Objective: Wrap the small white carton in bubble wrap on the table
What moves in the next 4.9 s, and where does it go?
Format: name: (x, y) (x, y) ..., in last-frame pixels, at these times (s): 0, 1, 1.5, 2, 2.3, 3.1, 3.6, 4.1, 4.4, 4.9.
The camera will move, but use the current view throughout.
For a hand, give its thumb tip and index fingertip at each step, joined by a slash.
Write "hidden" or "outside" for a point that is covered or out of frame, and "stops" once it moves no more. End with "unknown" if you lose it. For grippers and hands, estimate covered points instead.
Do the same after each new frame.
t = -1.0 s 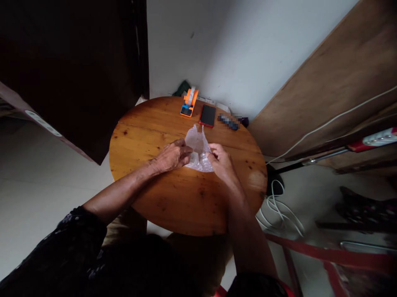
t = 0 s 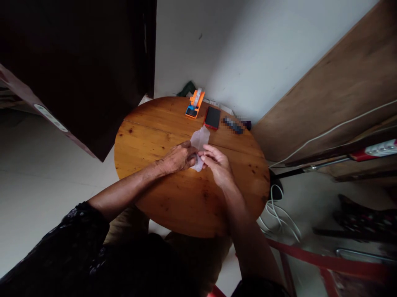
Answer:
pinkish bubble wrap sheet: (199, 147) (199, 148) (199, 148) (199, 148) (199, 148) (200, 148) (199, 146) (197, 153) (194, 158) (192, 160)
left hand: (194, 159)/(197, 155) (194, 158)/(195, 147) (196, 160)/(195, 152) (196, 160)/(199, 146) (196, 161)/(201, 153) (196, 162)/(201, 155) (195, 160)/(198, 154) (194, 159)/(190, 151) (192, 160)/(195, 148) (192, 163)/(192, 158)
right hand: (201, 155)/(201, 145) (199, 163)/(200, 141) (204, 157)/(203, 145) (205, 152)/(196, 151) (208, 141)/(210, 140) (201, 134)/(203, 132) (200, 130)/(201, 130) (199, 146)/(197, 145) (196, 156)/(191, 156) (195, 160)/(191, 162)

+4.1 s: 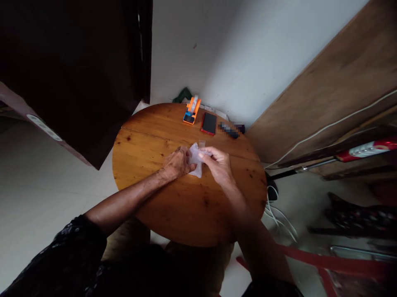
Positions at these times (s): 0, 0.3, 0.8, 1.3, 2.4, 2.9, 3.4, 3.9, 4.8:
pinkish bubble wrap sheet: (196, 159) (193, 165) (192, 167) (193, 165) (195, 166) (191, 168) (191, 171) stops
left hand: (193, 166)/(188, 157) (191, 166)/(193, 154) (191, 170)/(192, 165) (195, 173)/(194, 165) (202, 168)/(200, 161) (197, 164)/(195, 163) (197, 167)/(194, 164) (197, 168)/(194, 165) (193, 163)/(193, 163)
right hand: (199, 153)/(196, 152) (195, 164)/(191, 164) (194, 168)/(190, 169) (195, 167)/(191, 169) (199, 163)/(198, 150) (195, 164)/(194, 150) (198, 159)/(197, 151) (200, 156)/(200, 152) (198, 159)/(196, 156)

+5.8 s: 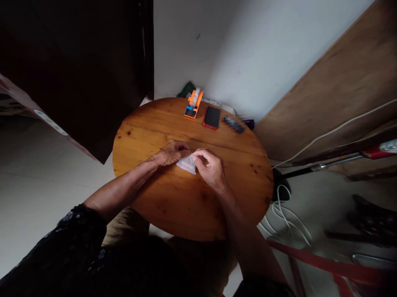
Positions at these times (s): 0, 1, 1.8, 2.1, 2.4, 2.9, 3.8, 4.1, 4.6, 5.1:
pinkish bubble wrap sheet: (187, 163) (187, 162) (187, 162) (187, 162) (187, 161) (187, 161) (188, 159) (189, 159) (188, 160) (198, 157)
left hand: (189, 153)/(189, 154) (188, 152)/(190, 155) (188, 153)/(190, 154) (188, 153)/(190, 155) (187, 151)/(189, 151) (189, 154)/(191, 150) (184, 147)/(187, 141) (182, 147)/(185, 144) (187, 150)/(188, 147) (194, 150)/(190, 147)
right hand: (196, 156)/(192, 158) (198, 156)/(196, 162) (195, 158)/(191, 160) (199, 155)/(196, 159) (204, 152)/(201, 149) (195, 167)/(191, 149) (201, 153)/(201, 144) (200, 151)/(200, 146) (198, 151)/(198, 153) (210, 143)/(210, 147)

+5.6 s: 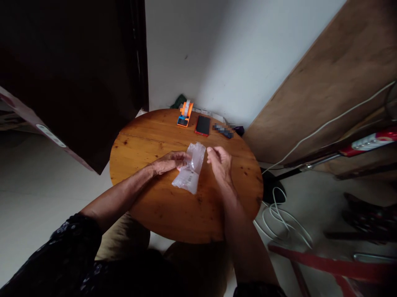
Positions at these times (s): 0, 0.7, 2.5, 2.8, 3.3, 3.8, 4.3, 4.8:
pinkish bubble wrap sheet: (190, 168) (194, 160) (191, 155) (189, 156) (187, 165) (190, 164) (183, 160) (183, 160)
small white carton: (188, 179) (187, 171) (188, 164) (188, 164) (188, 164) (196, 160) (227, 158) (227, 158)
left hand: (188, 166)/(192, 160) (183, 149)/(179, 148) unknown
right hand: (207, 148)/(208, 154) (209, 146)/(209, 154) (211, 150)/(212, 146) (208, 148)/(204, 149) (196, 172)/(195, 180) (195, 165)/(194, 155) (221, 151)/(224, 143) (200, 159)/(198, 162)

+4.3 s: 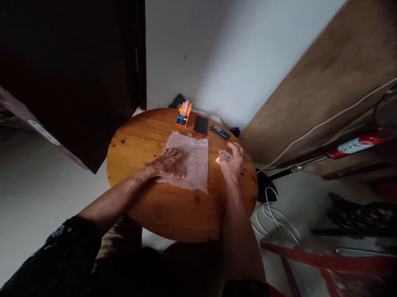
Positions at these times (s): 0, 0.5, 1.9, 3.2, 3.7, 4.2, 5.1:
left hand: (182, 177)/(185, 154) (180, 175)/(183, 152) (160, 177)/(162, 162) unknown
right hand: (218, 152)/(221, 144) (197, 159)/(196, 162) (201, 161)/(195, 157) (209, 163)/(208, 158) (198, 165)/(198, 158) stops

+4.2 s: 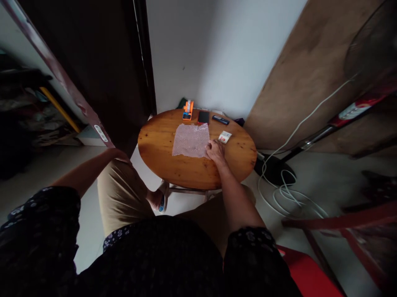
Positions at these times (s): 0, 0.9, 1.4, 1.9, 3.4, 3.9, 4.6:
small white carton: (225, 137) (225, 137) (225, 137) (225, 137) (225, 137) (225, 137) (197, 138)
right hand: (207, 146)/(206, 144) (209, 146)/(207, 143) (209, 146)/(207, 143) (209, 146)/(207, 144) (211, 149)/(207, 146) (226, 140)/(231, 132) (196, 139)/(197, 135)

